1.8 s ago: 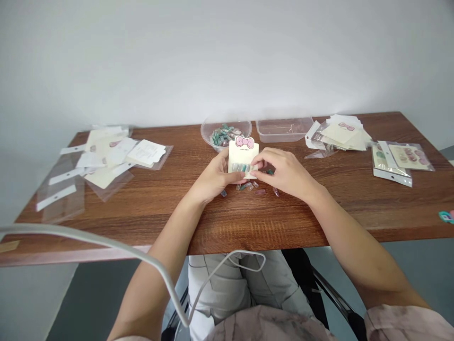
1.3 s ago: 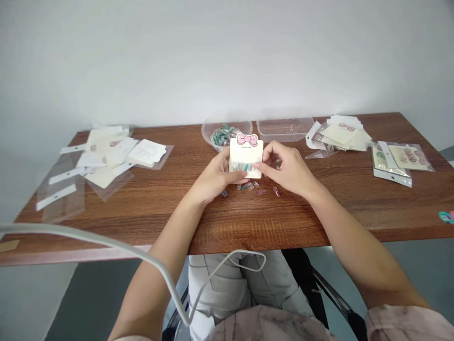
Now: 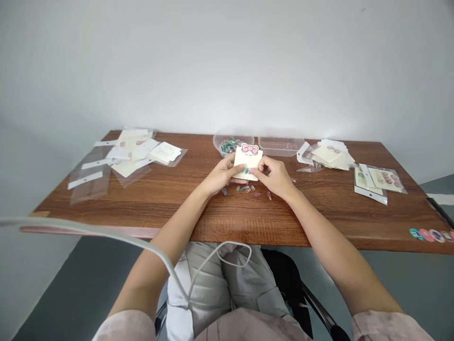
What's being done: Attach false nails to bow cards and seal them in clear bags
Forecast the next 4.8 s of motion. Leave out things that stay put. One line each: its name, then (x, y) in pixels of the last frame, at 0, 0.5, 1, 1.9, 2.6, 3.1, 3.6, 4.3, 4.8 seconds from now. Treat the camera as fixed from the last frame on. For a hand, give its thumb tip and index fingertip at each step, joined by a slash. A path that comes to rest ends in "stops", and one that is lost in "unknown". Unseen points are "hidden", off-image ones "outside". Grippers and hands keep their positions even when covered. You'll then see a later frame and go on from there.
cream card with pink bow: (248, 162) (248, 162) (245, 160) (227, 149) (244, 150) (244, 150) (237, 148) stops
pale pink false nail: hidden hidden hidden (235, 155) (252, 157) (252, 157) (245, 155) stops
left hand: (248, 167)/(250, 154) (249, 168)/(248, 156) (248, 171)/(245, 155) (217, 146)/(224, 144) (238, 144)/(243, 148) (238, 144)/(243, 151) (232, 142)/(236, 148) stops
right hand: (251, 171)/(265, 174) (250, 170)/(263, 173) (248, 169)/(261, 172) (251, 171)/(251, 174) (245, 183)/(245, 180) (245, 183)/(242, 181) (250, 175)/(248, 178) (246, 180)/(244, 181) (249, 177)/(248, 182)

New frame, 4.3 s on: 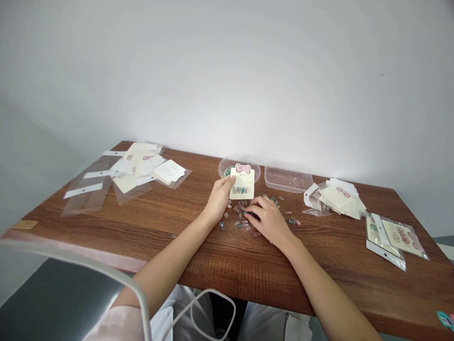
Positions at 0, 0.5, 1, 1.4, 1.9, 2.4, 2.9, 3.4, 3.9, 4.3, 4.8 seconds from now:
cream card with pink bow: (242, 182) (242, 183) (240, 181) (240, 181) (240, 182) (241, 182) (245, 186) (259, 201) (260, 204) stops
large green false nail: hidden hidden hidden hidden (233, 238) (232, 238) (232, 233) (260, 201) stops
left hand: (238, 176)/(241, 182) (237, 176)/(240, 183) (235, 175)/(240, 179) (235, 175)/(238, 182) (236, 176)/(240, 182) (237, 175)/(242, 180) (238, 176)/(245, 180) (256, 190)/(263, 192) (260, 192)/(268, 194) stops
right hand: (247, 213)/(245, 213) (251, 211)/(249, 216) (251, 214)/(246, 218) (231, 240)/(231, 243) (233, 243)/(233, 232) (233, 240)/(235, 236) (233, 235)/(234, 233) (262, 204)/(261, 199) stops

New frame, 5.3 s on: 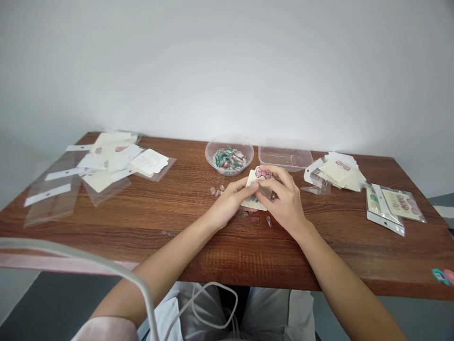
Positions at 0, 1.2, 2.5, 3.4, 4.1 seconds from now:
cream card with pink bow: (257, 189) (228, 166) (230, 169) (235, 173) (241, 175)
pale pink false nail: hidden (237, 173) (239, 176) (244, 181) (249, 183)
green false nail: hidden (235, 211) hidden (230, 223) (228, 221)
left hand: (261, 182)/(268, 181) (222, 160)/(228, 159) (225, 163)/(231, 161) (232, 166)/(239, 162) (231, 167)/(239, 165)
right hand: (257, 187)/(255, 188) (238, 213)/(240, 212) (237, 218)/(235, 224) (232, 223)/(227, 219) (229, 224)/(230, 220)

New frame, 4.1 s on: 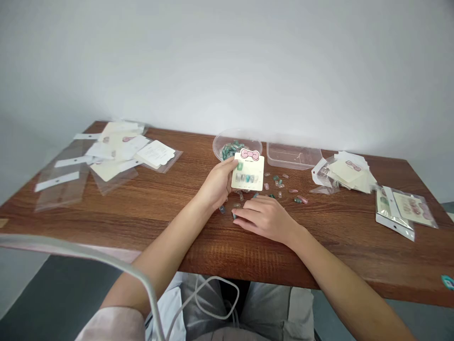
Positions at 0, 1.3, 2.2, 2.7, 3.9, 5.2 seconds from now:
cream card with pink bow: (248, 170) (259, 185) (259, 184) (260, 187) (253, 175) (251, 173)
large green false nail: (240, 166) (255, 179) (256, 179) hidden hidden hidden
green false nail: (234, 216) (259, 180) (260, 179) hidden (250, 170) (248, 169)
left hand: (239, 161)/(247, 160) (259, 171)/(265, 165) (260, 171)/(266, 165) (266, 178)/(270, 171) (252, 170)/(256, 165) (249, 166)/(254, 163)
right hand: (235, 219)/(235, 215) (263, 184)/(257, 177) (263, 182)/(259, 178) (261, 185)/(258, 174) (282, 181)/(280, 181) (275, 185)/(272, 188)

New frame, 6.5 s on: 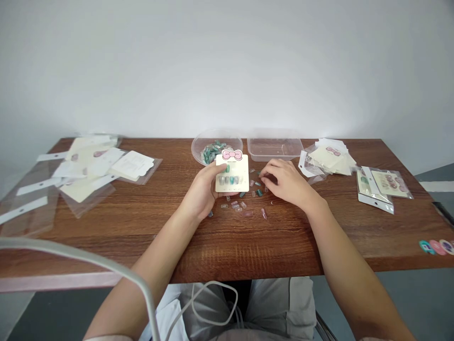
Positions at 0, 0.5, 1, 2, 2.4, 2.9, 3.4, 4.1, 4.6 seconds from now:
cream card with pink bow: (232, 172) (232, 172) (232, 172) (241, 181) (243, 182) (243, 182) (243, 182) (241, 183) (238, 179)
pale pink false nail: (240, 180) (241, 181) (241, 180) hidden hidden hidden hidden (250, 192) (245, 187)
green false nail: (228, 169) (228, 169) (228, 168) (239, 176) (240, 177) (241, 178) (241, 177) hidden hidden
green false nail: (258, 184) (257, 184) (257, 182) (246, 178) (245, 177) (245, 178) (245, 177) hidden hidden
left hand: (228, 166)/(234, 162) (229, 166)/(233, 164) (228, 167)/(233, 162) (237, 171)/(243, 164) (240, 170)/(246, 164) (240, 171)/(247, 165) (241, 171)/(247, 166) (249, 179)/(247, 170) (244, 174)/(240, 169)
right hand: (264, 178)/(260, 181) (259, 184)/(257, 185) (262, 184)/(258, 184) (250, 181)/(244, 178) (250, 180)/(246, 178) (249, 180)/(246, 177) (249, 181)/(244, 179) (271, 163)/(265, 163) (276, 171)/(273, 177)

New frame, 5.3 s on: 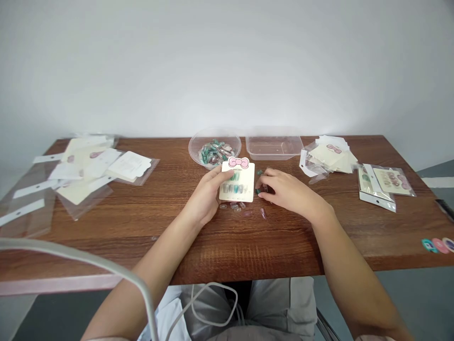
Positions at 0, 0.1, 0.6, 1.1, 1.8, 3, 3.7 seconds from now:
cream card with pink bow: (237, 180) (236, 180) (226, 171) stops
pale pink false nail: (245, 189) (245, 189) (235, 180) stops
green false nail: (233, 177) (233, 177) (221, 168) stops
green false nail: (238, 176) (237, 176) (225, 168) stops
left hand: (238, 172)/(240, 166) (237, 171)/(240, 166) (222, 162)/(226, 160) stops
right hand: (261, 193)/(260, 193) (261, 193)/(261, 193) (259, 190)/(258, 191) (260, 186)/(258, 190) (266, 178)/(263, 182) (263, 184)/(259, 183) (264, 186)/(258, 187)

